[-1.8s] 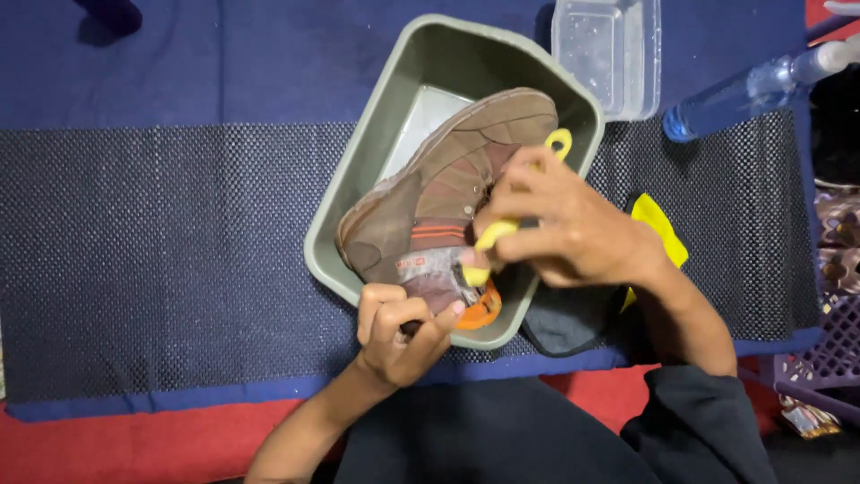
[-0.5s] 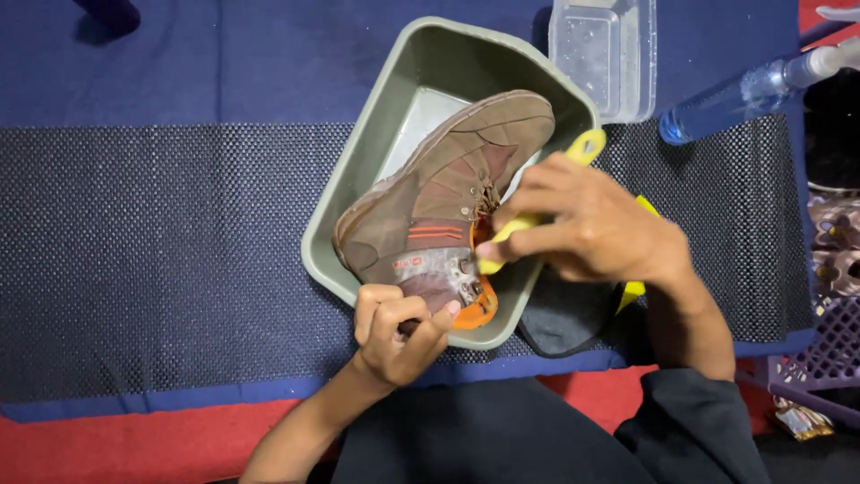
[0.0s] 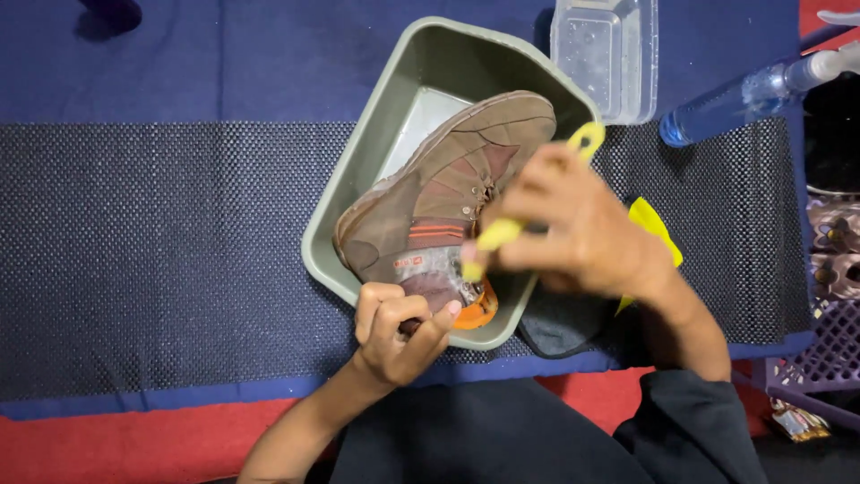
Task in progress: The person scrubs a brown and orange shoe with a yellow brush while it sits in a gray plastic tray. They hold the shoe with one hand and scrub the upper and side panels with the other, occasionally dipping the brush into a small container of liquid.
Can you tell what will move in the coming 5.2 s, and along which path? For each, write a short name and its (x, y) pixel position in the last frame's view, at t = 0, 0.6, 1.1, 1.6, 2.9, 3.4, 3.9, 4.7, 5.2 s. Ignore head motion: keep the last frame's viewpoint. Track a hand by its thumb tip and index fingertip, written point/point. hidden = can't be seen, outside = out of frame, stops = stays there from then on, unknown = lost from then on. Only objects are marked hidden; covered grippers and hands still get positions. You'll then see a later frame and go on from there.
brown and orange shoe: (435, 202) (436, 203) (438, 205) (437, 202) (435, 204) (436, 203) (438, 204) (407, 213) (406, 215)
yellow brush: (527, 204) (516, 193) (508, 207) (513, 210) (506, 199) (492, 218) (493, 190) (453, 195) (442, 187)
left hand: (432, 312)/(453, 302) (439, 302)/(455, 304) (454, 302)/(456, 312) (424, 306)/(454, 304) (434, 316)/(452, 304) (444, 308)/(453, 306) (440, 307)/(455, 307) (453, 307)/(462, 312) (468, 306)/(467, 312)
right hand: (497, 234)/(483, 247) (476, 237)/(450, 242) (462, 254)/(468, 272) (504, 247)/(490, 269) (500, 218)/(463, 244) (463, 262)/(444, 274) (475, 201)/(440, 222) (424, 236)/(420, 237) (414, 233)/(404, 234)

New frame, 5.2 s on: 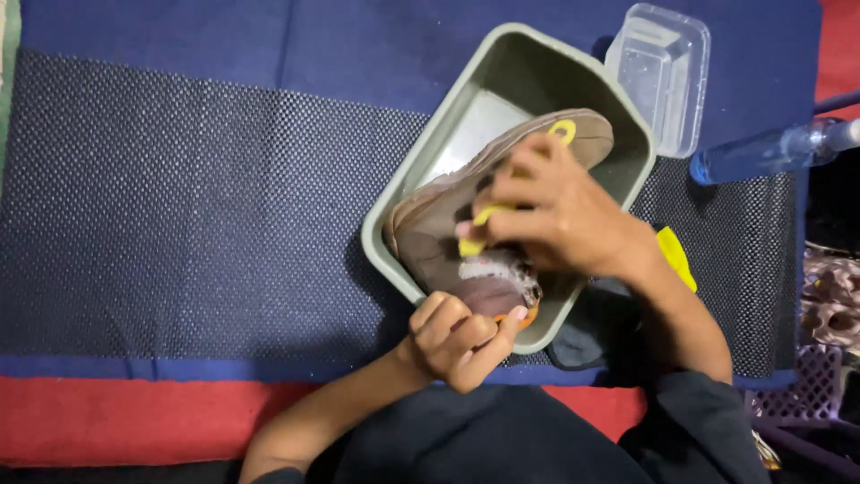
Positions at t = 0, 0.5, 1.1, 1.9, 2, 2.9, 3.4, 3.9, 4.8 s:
brown and orange shoe: (470, 212) (469, 211) (475, 214) (476, 210) (477, 216) (482, 213) (488, 206) (507, 206) (512, 200)
yellow brush: (513, 190) (489, 208) (486, 188) (480, 192) (492, 164) (507, 175) (549, 169) (634, 295) (597, 280)
left hand: (525, 310)/(520, 316) (522, 309)/(524, 310) (525, 311)/(526, 313) (528, 306)/(527, 308) (529, 307)/(528, 310) (527, 315)/(527, 311) (488, 326)/(526, 307) (510, 306)/(530, 297) (518, 302)/(511, 305)
right hand: (477, 231)/(467, 231) (441, 276)/(460, 270) (447, 237)/(437, 239) (442, 254)/(434, 260) (453, 203)/(449, 215) (472, 218)/(464, 222) (500, 209)/(486, 208) (596, 320)/(562, 312) (573, 273)/(563, 279)

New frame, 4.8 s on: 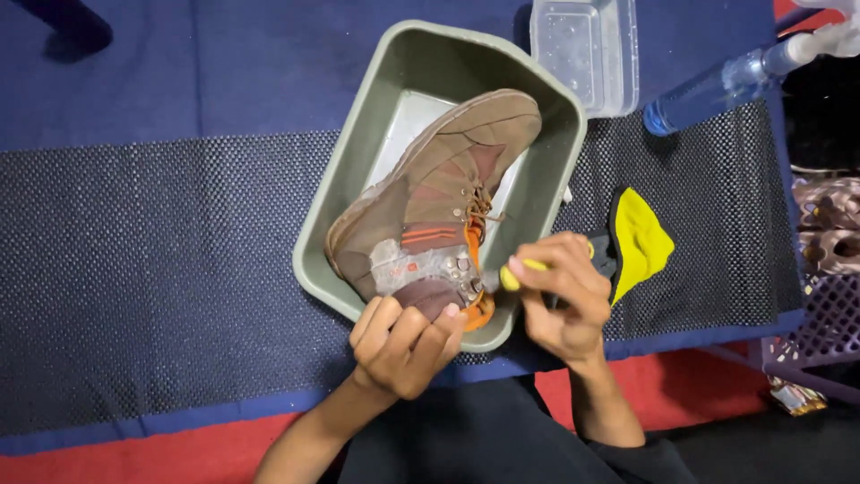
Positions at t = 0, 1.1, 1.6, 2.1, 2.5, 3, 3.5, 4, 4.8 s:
yellow brush: (540, 266) (549, 251) (522, 235) (495, 194) (492, 201) (494, 186) (498, 212) (504, 207) (493, 188)
left hand: (451, 307)/(449, 310) (454, 307)/(453, 315) (424, 321)/(455, 310) (427, 317)/(454, 313) (414, 315)/(453, 314) (419, 315)/(457, 312) (430, 319)/(448, 316) (419, 315)/(443, 309) (428, 309)/(435, 322)
right hand: (517, 263)/(505, 271) (507, 286)/(484, 284) (543, 317)/(484, 321) (467, 256)/(458, 273) (475, 268)/(468, 281) (461, 249)/(454, 274) (481, 292)/(469, 300) (526, 270)/(483, 298) (490, 233)/(485, 257)

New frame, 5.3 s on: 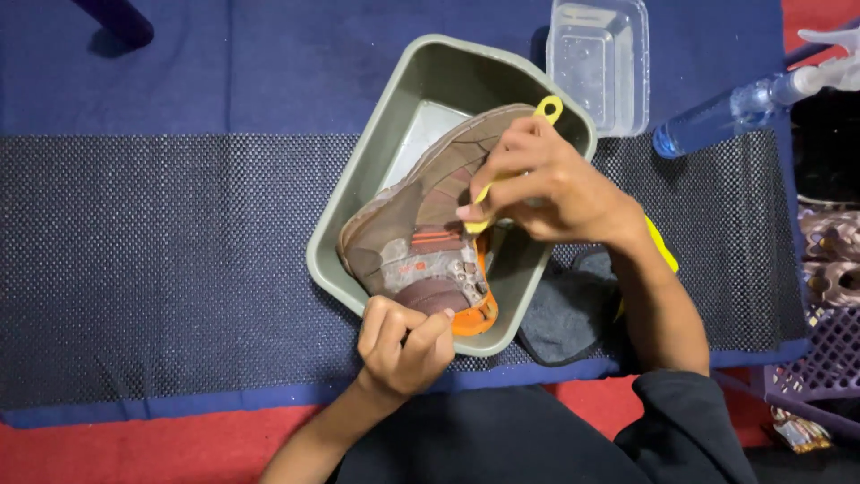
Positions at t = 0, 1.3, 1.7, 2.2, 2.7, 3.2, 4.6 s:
brown and orange shoe: (435, 212) (439, 231) stops
yellow brush: (511, 167) (492, 226) (487, 206) (511, 194) (519, 177) (515, 175) (470, 203)
left hand: (418, 307)/(449, 316) (487, 332)/(480, 328) (491, 331)/(475, 345) (489, 326)/(467, 355) (488, 329)/(473, 350) (486, 331)/(473, 354) (486, 331)/(465, 357)
right hand: (476, 206)/(461, 218) (496, 293)/(459, 296) (488, 267)/(469, 263) (454, 276)/(467, 278) (474, 246)/(470, 244) (467, 229)/(461, 243) (408, 272)/(433, 272)

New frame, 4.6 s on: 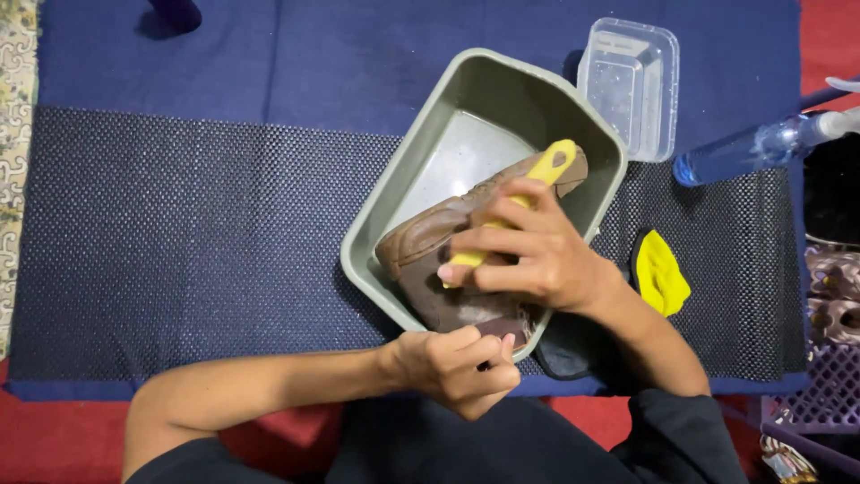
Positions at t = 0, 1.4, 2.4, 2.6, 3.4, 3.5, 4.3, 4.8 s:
yellow brush: (509, 214) (514, 184) (532, 183) (541, 178) (545, 178) (548, 176) (544, 174) (549, 182)
right hand: (444, 275)/(467, 278) (476, 208)/(451, 222) (477, 216)/(468, 232) (495, 205)/(475, 221) (489, 208)/(510, 223) (497, 201)/(499, 215) (480, 223)/(495, 235) (502, 221)/(496, 244)

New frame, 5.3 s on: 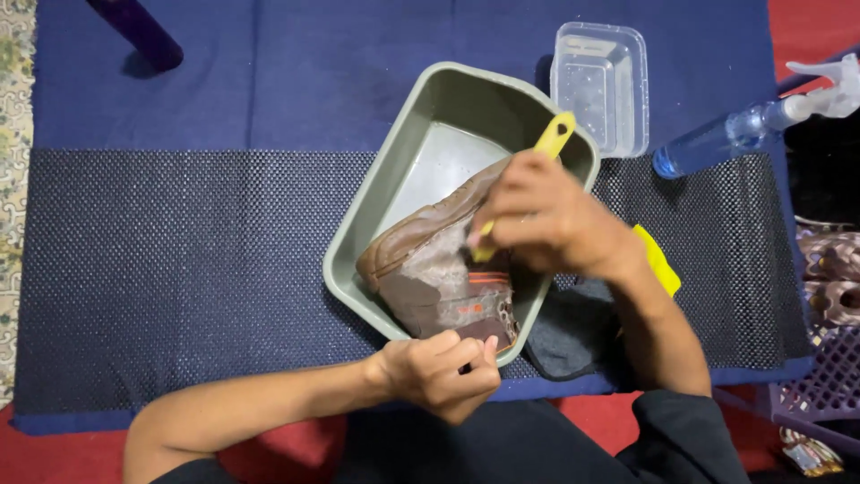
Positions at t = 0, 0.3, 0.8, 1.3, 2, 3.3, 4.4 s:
yellow brush: (524, 187) (541, 158) (541, 160) (546, 157) (543, 166) (512, 211) (493, 213)
right hand: (483, 235)/(482, 247) (503, 186)/(502, 200) (488, 197)/(505, 205) (486, 201)/(512, 208) (509, 201)/(523, 210) (477, 269)/(458, 270) (454, 268)/(459, 255)

